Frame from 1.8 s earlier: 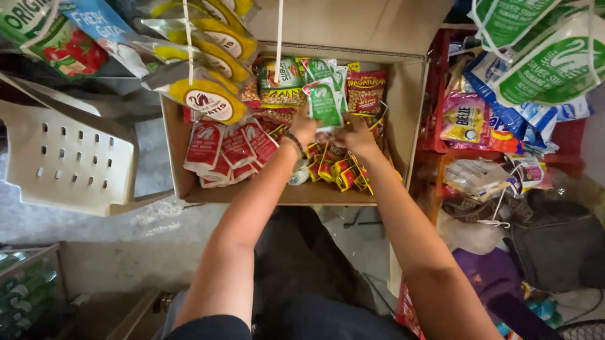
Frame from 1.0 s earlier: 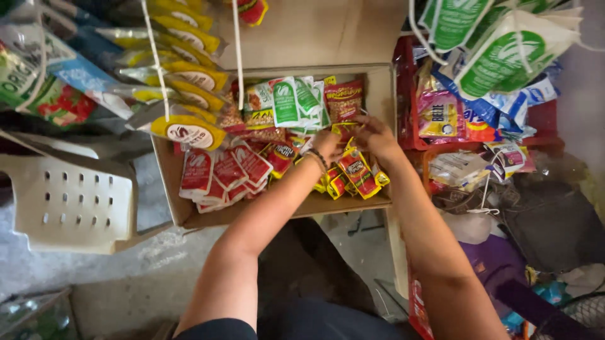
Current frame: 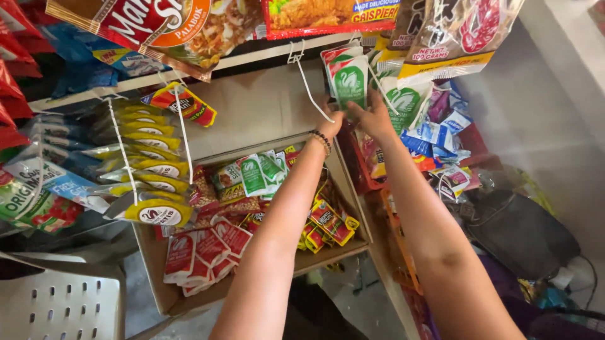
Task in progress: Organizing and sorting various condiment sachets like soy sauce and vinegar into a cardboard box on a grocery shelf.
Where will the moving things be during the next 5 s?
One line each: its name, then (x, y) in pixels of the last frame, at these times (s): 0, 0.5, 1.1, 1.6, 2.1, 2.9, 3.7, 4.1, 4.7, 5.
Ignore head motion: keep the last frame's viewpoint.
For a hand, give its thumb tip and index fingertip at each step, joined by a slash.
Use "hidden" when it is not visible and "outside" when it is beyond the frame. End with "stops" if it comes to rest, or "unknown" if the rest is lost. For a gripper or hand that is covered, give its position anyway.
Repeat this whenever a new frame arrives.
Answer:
small green and white vinegar sachet: (351, 85) (358, 112) (366, 150) (365, 167) (314, 209) (258, 176) stops
small green and white vinegar sachet: hidden (328, 98) (328, 98) (328, 98) (328, 98) (328, 98) (328, 98) (328, 98) (349, 61) (361, 102)
left hand: (345, 110)/(331, 95) (365, 139)/(355, 124) (386, 176)/(372, 152) (389, 195)/(372, 168) (334, 224)/(327, 210) (277, 207)/(280, 207) (335, 132)/(343, 132) (338, 86)/(325, 75) (346, 84)/(347, 91) (352, 107)/(351, 117)
right hand: (350, 104)/(365, 87) (360, 126)/(370, 136) (377, 166)/(390, 170) (389, 182)/(393, 187) (339, 216)/(340, 220) (290, 213)/(287, 209) (336, 128)/(333, 125) (343, 93)/(363, 72) (343, 119)/(350, 84) (363, 138)/(362, 107)

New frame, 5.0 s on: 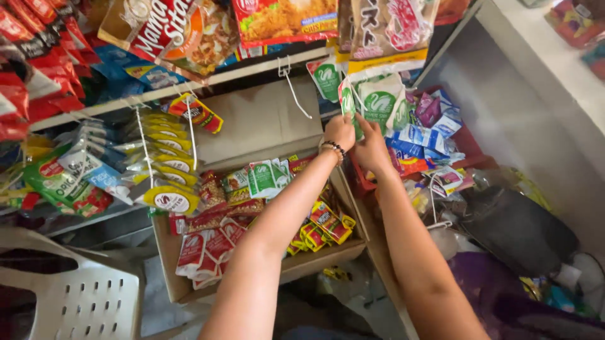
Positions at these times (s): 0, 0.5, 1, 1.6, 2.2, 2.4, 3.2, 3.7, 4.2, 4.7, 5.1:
small green and white vinegar sachet: (349, 106) (347, 144) (322, 186) (268, 216) (263, 178) stops
small green and white vinegar sachet: (326, 78) (326, 78) (326, 78) (326, 78) (326, 78) (326, 78) (326, 78) (335, 68) (352, 78) (370, 111) (354, 134)
left hand: (348, 112)/(348, 122) (345, 144)/(345, 159) (324, 179)/(332, 181) (279, 223)/(276, 213) (270, 208)/(273, 207) (287, 199)/(291, 199) (359, 115)/(354, 103) (367, 112)/(363, 100) (370, 113)/(360, 99) (376, 125)/(367, 114) (380, 146)/(368, 128)
right hand: (358, 143)/(356, 112) (365, 173)/(366, 160) (338, 203)/(336, 199) (279, 246)/(283, 225) (277, 236)/(276, 214) (283, 214)/(285, 198) (341, 93)/(347, 68) (333, 82)/(341, 69) (347, 82)/(350, 77) (373, 109)/(378, 104) (376, 131)/(374, 128)

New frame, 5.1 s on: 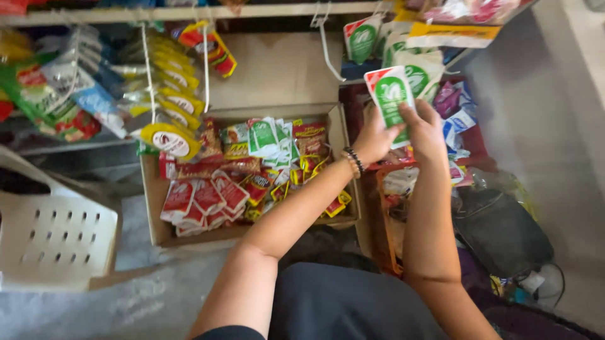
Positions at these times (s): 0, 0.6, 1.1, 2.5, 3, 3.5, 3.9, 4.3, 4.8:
small green and white vinegar sachet: (392, 102) (328, 138) (253, 151) (281, 96) stops
small green and white vinegar sachet: (362, 40) (362, 40) (362, 40) (362, 40) (394, 14) (389, 6) (389, 15) (387, 54) (379, 105)
left hand: (400, 123)/(392, 101) (361, 163)/(355, 144) (278, 162)/(278, 159) (381, 34)/(366, 30) (385, 20)/(381, 16) (387, 10)/(377, 4) (389, 24)/(380, 15) (388, 62)/(381, 48) (382, 113)/(373, 100)
right hand: (401, 106)/(399, 102) (362, 146)/(361, 141) (280, 161)/(278, 162) (383, 39)/(388, 26) (388, 35)/(398, 17) (386, 34)/(400, 33) (394, 31)/(399, 36) (396, 68)/(396, 74) (388, 124)/(388, 126)

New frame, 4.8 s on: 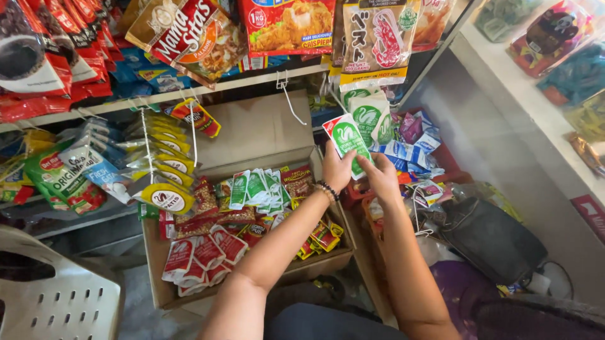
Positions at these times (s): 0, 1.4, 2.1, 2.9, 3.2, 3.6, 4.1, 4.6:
small green and white vinegar sachet: (348, 144) (257, 214) (232, 185) (245, 193) stops
white wire display hook: hidden (285, 189) (293, 182) (302, 174) (367, 190) (404, 222) (412, 200) (430, 218)
left hand: (354, 149)/(343, 140) (270, 220)/(265, 211) (246, 202)/(230, 203) (260, 235)/(259, 231) (283, 240)/(286, 236) (317, 244)/(318, 241) (333, 222)/(332, 217) (397, 136)/(381, 120)
right hand: (360, 158)/(361, 159) (272, 225)/(274, 224) (296, 200)/(303, 202) (319, 197)/(321, 193) (370, 227)/(371, 219) (422, 240)/(426, 238) (417, 210)/(435, 201) (411, 140)/(397, 155)

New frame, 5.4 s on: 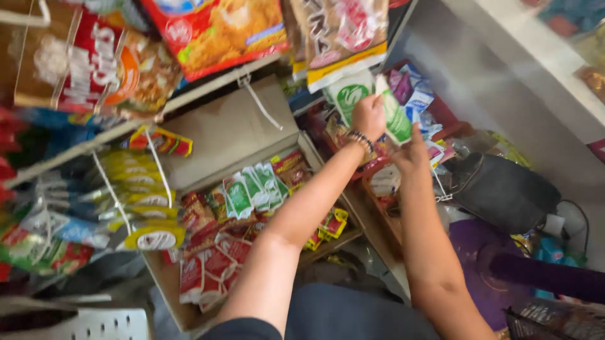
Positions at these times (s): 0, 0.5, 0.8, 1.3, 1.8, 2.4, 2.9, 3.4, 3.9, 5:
large green and white vinegar pouch: (393, 113) (367, 168) (310, 237) (260, 257) (252, 265) (253, 285) (253, 295) (270, 282) (217, 260) (276, 173)
bunch of red and yellow sachets: hidden hidden hidden (270, 251) (270, 251) (254, 238) (266, 235) (293, 224) (287, 219) hidden
left hand: (381, 96)/(382, 102) (355, 166)/(354, 167) (294, 230)/(300, 230) (252, 259)/(256, 260) (252, 274)/(249, 277) (241, 300)/(242, 297) (245, 307)/(245, 297) (257, 295)/(261, 291) (204, 273)/(208, 270) (312, 160)/(313, 159)
right hand: (416, 124)/(401, 126) (392, 170)/(380, 163) (328, 220)/(319, 221) (304, 246)/(301, 244) (314, 245)/(313, 243) (263, 246)/(264, 242) (261, 240)/(265, 239) (288, 227)/(296, 224) (261, 250)/(259, 250) (323, 164)/(323, 151)

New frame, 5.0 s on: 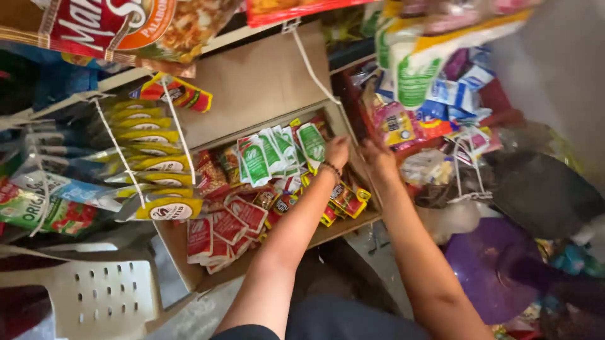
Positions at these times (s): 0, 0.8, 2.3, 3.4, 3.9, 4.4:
large green and white vinegar pouch: (416, 74) (404, 73) (462, 115) (310, 162) (320, 153) (351, 144)
left hand: (349, 136)/(349, 135) (412, 47)/(414, 10) (455, 66)/(442, 70) (301, 160)/(308, 156) (328, 156)/(333, 154) (424, 105)/(421, 77)
right hand: (366, 144)/(368, 129) (401, 101)/(389, 93) (504, 148)/(492, 146) (353, 207)/(348, 204) (361, 178)/(355, 174) (418, 115)/(400, 115)

